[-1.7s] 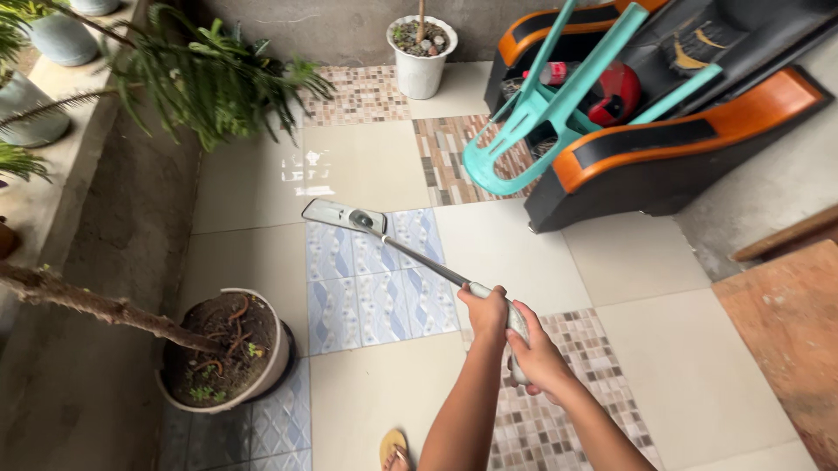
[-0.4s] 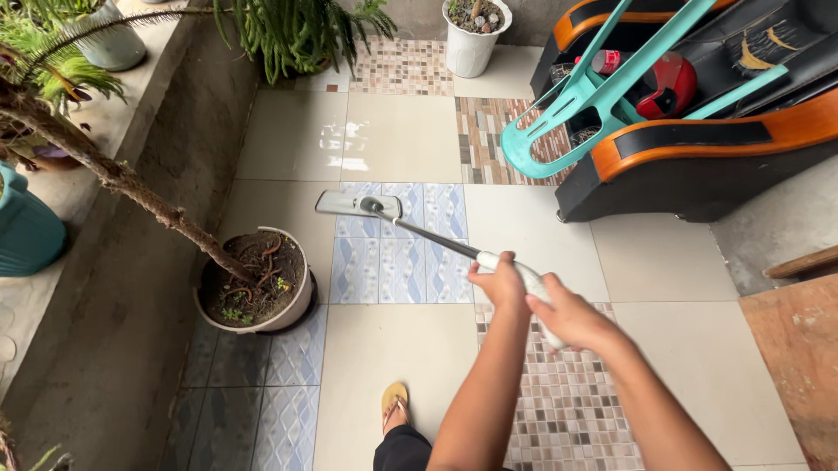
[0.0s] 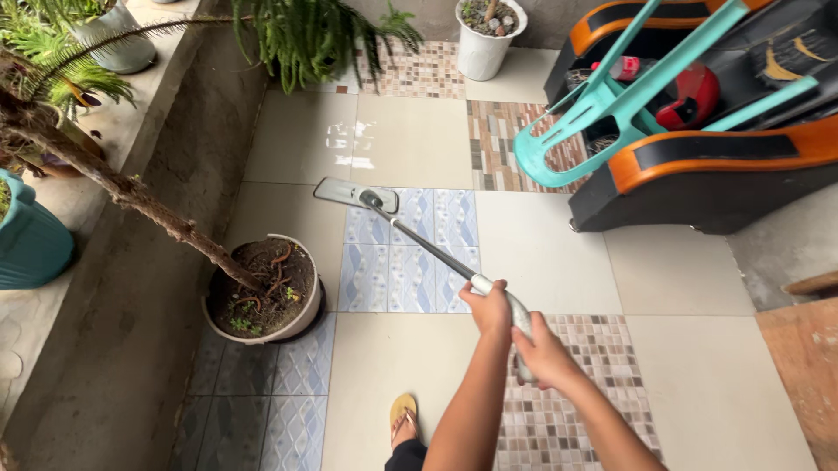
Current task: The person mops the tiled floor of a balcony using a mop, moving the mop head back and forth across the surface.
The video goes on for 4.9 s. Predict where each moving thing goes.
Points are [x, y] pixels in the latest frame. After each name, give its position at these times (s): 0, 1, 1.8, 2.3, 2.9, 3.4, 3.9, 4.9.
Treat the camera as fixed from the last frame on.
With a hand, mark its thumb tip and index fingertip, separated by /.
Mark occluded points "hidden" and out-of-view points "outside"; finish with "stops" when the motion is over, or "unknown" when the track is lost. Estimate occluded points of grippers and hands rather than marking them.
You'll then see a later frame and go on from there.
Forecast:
flat mop with grey and white handle: [427, 245] [354, 186] [382, 249] [346, 198] [392, 212] [456, 247] [374, 214] [407, 261]
left hand: [501, 280]/[468, 282] [394, 219]/[367, 229] [443, 266]/[418, 279] [397, 216]/[378, 228] [449, 233]/[426, 242] [525, 253]/[489, 260] [432, 231]/[412, 234] [491, 288]/[436, 282]
right hand: [513, 327]/[521, 324] [389, 251]/[401, 250] [463, 318]/[474, 309] [410, 254]/[422, 249] [471, 271]/[483, 266] [567, 299]/[572, 291] [448, 269]/[460, 264] [494, 328]/[508, 313]

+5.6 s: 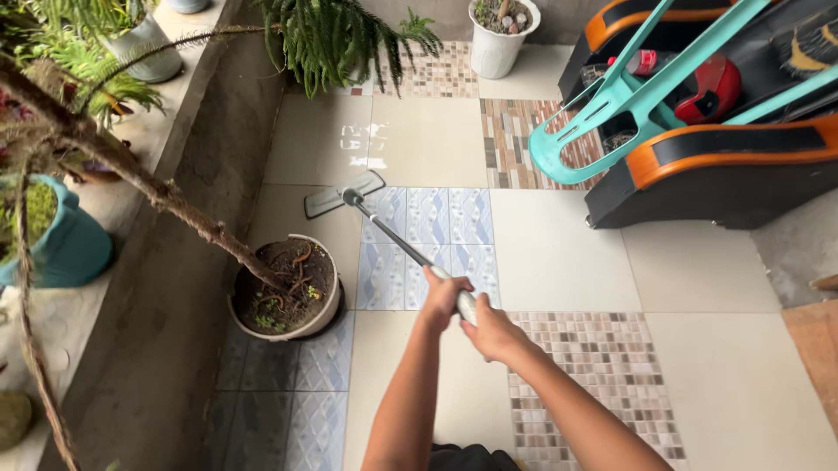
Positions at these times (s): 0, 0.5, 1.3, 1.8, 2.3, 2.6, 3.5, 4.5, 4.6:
flat mop with grey and white handle: [399, 242] [375, 236] [494, 291] [446, 197] [422, 171] [445, 210] [482, 251] [459, 181] [475, 193]
left hand: [469, 285]/[424, 269] [433, 276]/[402, 258] [580, 337]/[516, 314] [504, 250]/[463, 230] [465, 211]/[438, 201] [502, 252]/[464, 239] [537, 299]/[498, 282] [509, 236]/[472, 218] [527, 249]/[493, 226]
right hand: [465, 323]/[484, 305] [426, 290]/[433, 317] [572, 388]/[580, 383] [492, 264]/[498, 274] [462, 249]/[466, 237] [509, 296]/[512, 285] [566, 356]/[564, 334] [515, 269]/[519, 267] [528, 283]/[530, 282]

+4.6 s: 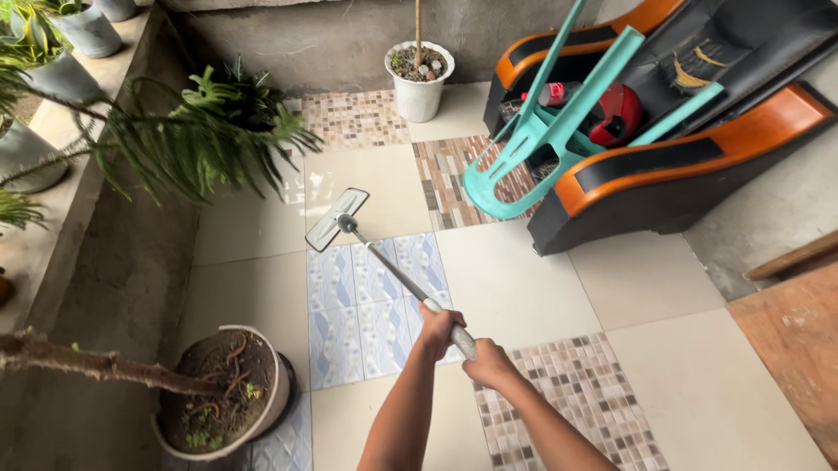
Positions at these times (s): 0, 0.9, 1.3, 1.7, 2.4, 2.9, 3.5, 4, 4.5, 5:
flat mop with grey and white handle: [397, 272] [461, 292] [422, 243] [432, 260] [531, 399] [487, 317] [503, 347] outside outside [623, 405]
left hand: [462, 321]/[425, 299] [530, 358]/[483, 327] [474, 303]/[440, 278] [491, 321]/[449, 297] outside/[558, 427] [541, 390]/[496, 349] [565, 431]/[517, 382] outside outside outside/[619, 439]
right hand: [470, 363]/[473, 359] [534, 410]/[539, 403] [460, 325]/[467, 340] [476, 341]/[483, 365] outside [524, 416]/[524, 447] [547, 465]/outside outside outside outside

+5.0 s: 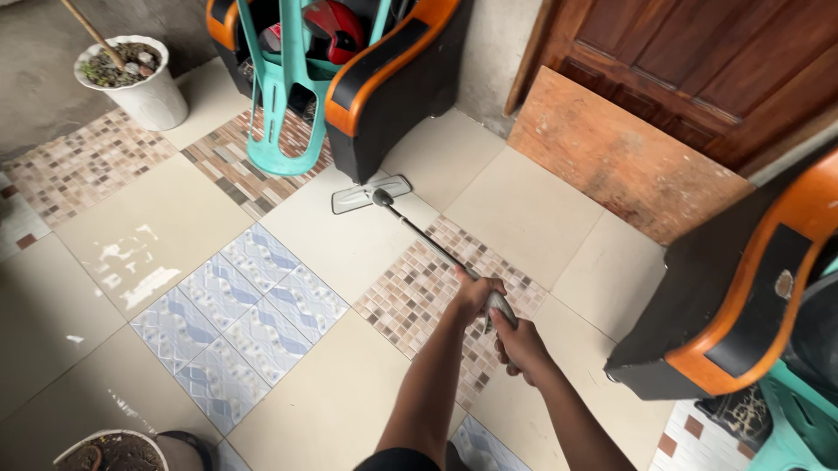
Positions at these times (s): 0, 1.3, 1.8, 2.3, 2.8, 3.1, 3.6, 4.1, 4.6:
flat mop with grey and white handle: [428, 241] [508, 256] [490, 197] [541, 212] [578, 221] [544, 182] [518, 140] [566, 170] [557, 164]
left hand: [500, 288]/[452, 269] [579, 306]/[524, 282] [545, 249]/[508, 229] [601, 257]/[557, 241] [648, 259]/[583, 249] [609, 229]/[556, 218] [570, 185]/[524, 178] [604, 196]/[565, 198] [610, 190]/[568, 192]
right hand: [492, 311]/[498, 335] [581, 335]/[587, 358] [543, 263]/[546, 286] [612, 278]/[618, 299] [668, 284]/[668, 300] [625, 245]/[624, 261] [586, 185]/[588, 204] [645, 215]/[649, 232] [648, 223]/[648, 188]

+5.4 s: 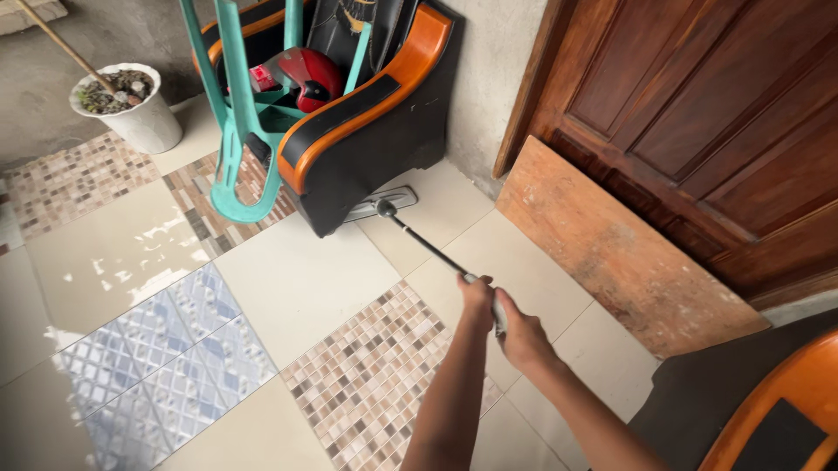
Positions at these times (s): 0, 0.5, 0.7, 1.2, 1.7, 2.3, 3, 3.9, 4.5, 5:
flat mop with grey and white handle: [432, 249] [430, 254] [433, 259] [424, 254] [428, 244] [482, 299] [452, 254] [514, 305] [488, 244] [473, 214]
left hand: [490, 281]/[459, 276] [489, 282]/[464, 280] [508, 289]/[463, 288] [484, 303]/[446, 291] [489, 285]/[448, 277] [560, 330]/[503, 324] [516, 300]/[473, 289] [590, 349]/[534, 334] [545, 289]/[503, 275] [536, 252]/[486, 250]
right hand: [504, 332]/[501, 288] [504, 331]/[498, 292] [521, 343]/[514, 294] [492, 352]/[485, 305] [489, 336]/[495, 290] [576, 404]/[575, 346] [529, 355]/[524, 304] [616, 417]/[608, 357] [550, 338]/[557, 292] [540, 300]/[546, 254]

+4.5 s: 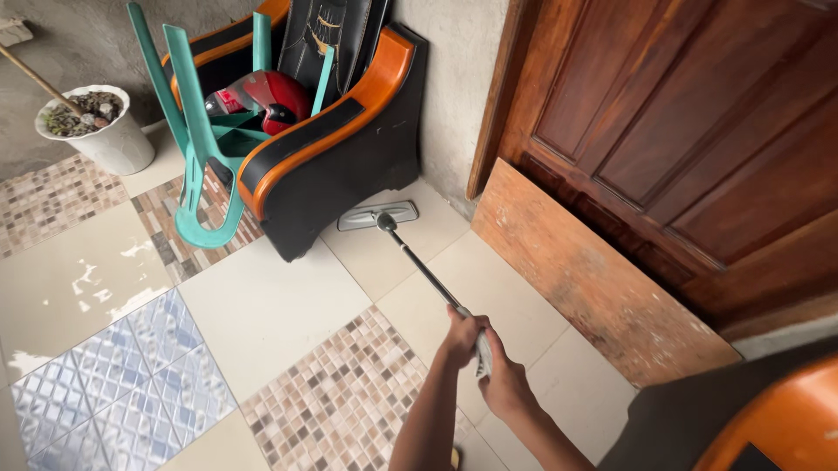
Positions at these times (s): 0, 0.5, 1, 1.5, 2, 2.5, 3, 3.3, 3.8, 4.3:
flat mop with grey and white handle: [429, 276] [413, 246] [412, 239] [407, 238] [401, 235] [398, 244] [384, 248] [394, 272] [440, 364] [423, 317]
left hand: [487, 322]/[451, 306] [477, 286]/[431, 280] [476, 278]/[433, 273] [463, 280]/[424, 273] [454, 268]/[424, 263] [443, 277]/[425, 271] [424, 279]/[407, 275] [444, 309]/[426, 299] [527, 411]/[464, 384] [488, 382]/[442, 348]
right hand: [486, 378]/[494, 328] [473, 338]/[481, 290] [468, 328]/[479, 282] [458, 329]/[468, 286] [451, 318]/[458, 274] [442, 324]/[451, 279] [419, 330]/[427, 282] [448, 372]/[451, 322] outside/[542, 465] [469, 452]/[489, 425]

